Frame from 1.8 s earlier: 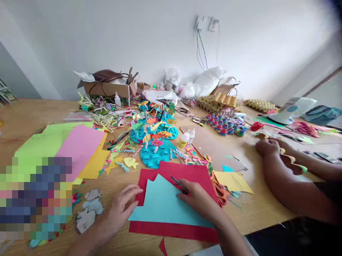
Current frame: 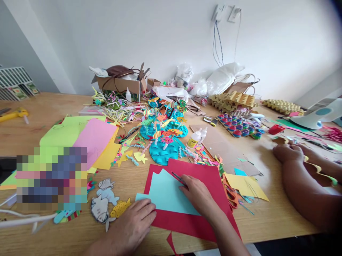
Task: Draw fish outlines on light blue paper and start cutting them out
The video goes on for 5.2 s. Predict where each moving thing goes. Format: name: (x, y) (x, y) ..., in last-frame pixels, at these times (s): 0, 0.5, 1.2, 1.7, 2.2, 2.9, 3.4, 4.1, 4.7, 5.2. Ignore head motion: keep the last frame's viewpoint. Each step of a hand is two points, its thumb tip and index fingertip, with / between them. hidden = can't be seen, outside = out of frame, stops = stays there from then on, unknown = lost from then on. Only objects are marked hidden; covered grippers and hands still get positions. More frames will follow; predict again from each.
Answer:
pen: (180, 180) (179, 181) (179, 180) (184, 191) (183, 193) (182, 186) (169, 179) (159, 177) (172, 177) (215, 176)
round white fish template: (99, 208) (99, 208) (99, 208) (99, 208) (100, 212) (157, 199) (158, 195) (153, 191) stops
left hand: (151, 221)/(158, 216) (151, 217)/(156, 214) (142, 217)/(155, 215) (96, 207)/(113, 200) (95, 210)/(106, 204) (158, 195)/(152, 191) (150, 186)/(150, 185) (140, 203)/(153, 201) (139, 201)/(152, 200) (140, 199)/(153, 204)
right hand: (183, 187)/(179, 184) (181, 188)/(177, 184) (180, 186)/(178, 183) (183, 196)/(180, 196) (182, 198)/(179, 198) (171, 195)/(171, 192) (163, 190)/(163, 191) (158, 187)/(155, 188) (170, 187)/(169, 186) (214, 179)/(205, 185)

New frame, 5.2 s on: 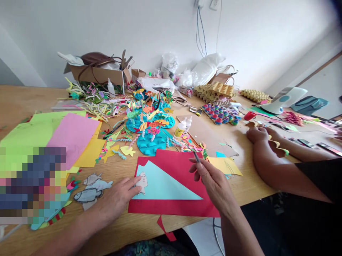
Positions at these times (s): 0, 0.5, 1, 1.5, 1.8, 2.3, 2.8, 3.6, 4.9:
pen: (197, 159) (168, 174) (155, 178) (156, 178) (157, 178) (157, 178) (161, 177) (151, 166) (113, 169)
round white fish template: (142, 183) (142, 184) (142, 183) (124, 172) (114, 166) stops
striped white fish template: (91, 179) (91, 179) (91, 179) (91, 179) (91, 179) (101, 175) (112, 171) (143, 180) (113, 183)
long pale blue fish template: (87, 195) (87, 195) (87, 195) (87, 195) (87, 195) (87, 195) (87, 195) (87, 195) (86, 207)
left hand: (130, 191)/(142, 194) (132, 189)/(146, 179) (140, 190)/(142, 182) (125, 165)/(126, 169) (104, 160)/(111, 155) (99, 189)/(104, 186) (112, 171)/(117, 177) (127, 188)/(137, 195) (77, 214)/(93, 203)
right hand: (196, 162)/(189, 169) (164, 185)/(161, 180) (154, 192)/(151, 185) (154, 188)/(151, 184) (154, 188)/(151, 184) (155, 187)/(151, 184) (153, 183)/(152, 181) (145, 178)/(144, 171) (118, 182)/(110, 170)

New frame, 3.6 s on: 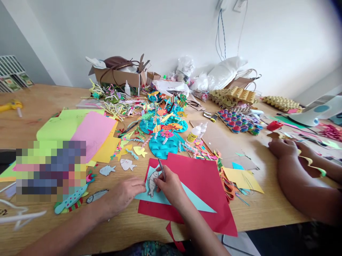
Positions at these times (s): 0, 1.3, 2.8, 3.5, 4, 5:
pen: (162, 169) (126, 167) (97, 192) (96, 191) (140, 169) (169, 165)
striped white fish template: (153, 182) (124, 181) (123, 178) stops
long white fish template: (103, 204) (103, 204) (95, 204) (94, 204) (124, 185) (159, 184)
long pale blue fish template: (97, 196) (101, 200) (92, 171) (97, 175) (106, 184) (105, 183)
left hand: (138, 188)/(147, 196) (92, 206)/(105, 198) (92, 175)/(100, 165) (94, 178)/(106, 169) (110, 185)/(119, 180) (139, 180)/(140, 185)
right hand: (156, 180)/(155, 173) (130, 180)/(123, 168) (101, 210)/(104, 197) (104, 209)/(103, 196) (130, 178)/(133, 180) (161, 175)/(162, 170)

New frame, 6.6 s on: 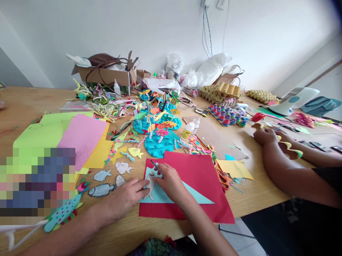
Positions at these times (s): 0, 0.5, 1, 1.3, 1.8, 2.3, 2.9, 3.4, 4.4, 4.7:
pen: (156, 165) (153, 174) (152, 173) (152, 173) (152, 174) (153, 171) (154, 174) (154, 175) (182, 185) (170, 193)
left hand: (138, 193)/(150, 192) (137, 193)/(151, 192) (136, 192)/(150, 192) (136, 191)/(151, 192) (136, 194)/(149, 192) (141, 193)/(152, 190) (138, 191)/(151, 189) (138, 192)/(150, 189) (148, 182)/(150, 188) (150, 185)/(149, 189)
right hand: (155, 179)/(153, 173) (155, 188)/(146, 173) (153, 188)/(147, 175) (152, 188)/(147, 174) (151, 188)/(146, 174) (151, 184)/(147, 173) (157, 189)/(150, 177) (153, 188)/(150, 177) (165, 185)/(168, 189) (157, 194)/(155, 195)

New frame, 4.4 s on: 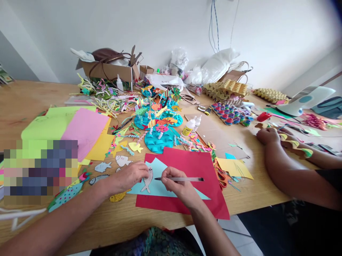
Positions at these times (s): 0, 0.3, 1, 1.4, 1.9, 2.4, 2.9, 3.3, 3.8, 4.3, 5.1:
pen: (179, 179) (167, 187) (164, 189) (164, 190) (162, 196) (161, 196) (164, 198) (163, 199) (165, 199) (166, 193) (166, 195)
left hand: (146, 175)/(148, 182) (148, 179)/(148, 182) (148, 179)/(147, 183) (149, 180)/(148, 183) (147, 179)/(147, 182) (149, 179)/(147, 183) (147, 182)/(147, 184) stops
right hand: (162, 178)/(165, 182) (154, 186)/(152, 188) (152, 187)/(148, 188) (151, 188)/(148, 190) (149, 194)/(144, 194) (149, 194)/(144, 196) (151, 195)/(146, 197) (149, 195)/(143, 196) (151, 195)/(145, 197) (153, 190)/(150, 194) (154, 192)/(151, 195)

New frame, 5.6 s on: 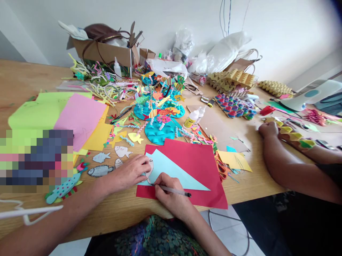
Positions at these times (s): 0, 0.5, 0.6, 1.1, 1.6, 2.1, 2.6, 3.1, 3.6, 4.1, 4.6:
pen: (172, 190) (171, 188) (171, 188) (172, 188) (171, 188) (169, 184) (167, 178) (170, 175) (171, 171) (171, 169) (170, 168)
right hand: (159, 186)/(155, 190) (159, 186)/(155, 189) (159, 186)/(155, 189) (159, 186)/(156, 189) (160, 186)/(156, 188) (158, 181)/(155, 184) (157, 177)/(155, 180) (158, 175)/(157, 177) (159, 172)/(158, 173) (160, 169)/(158, 169) (159, 167)/(158, 167)

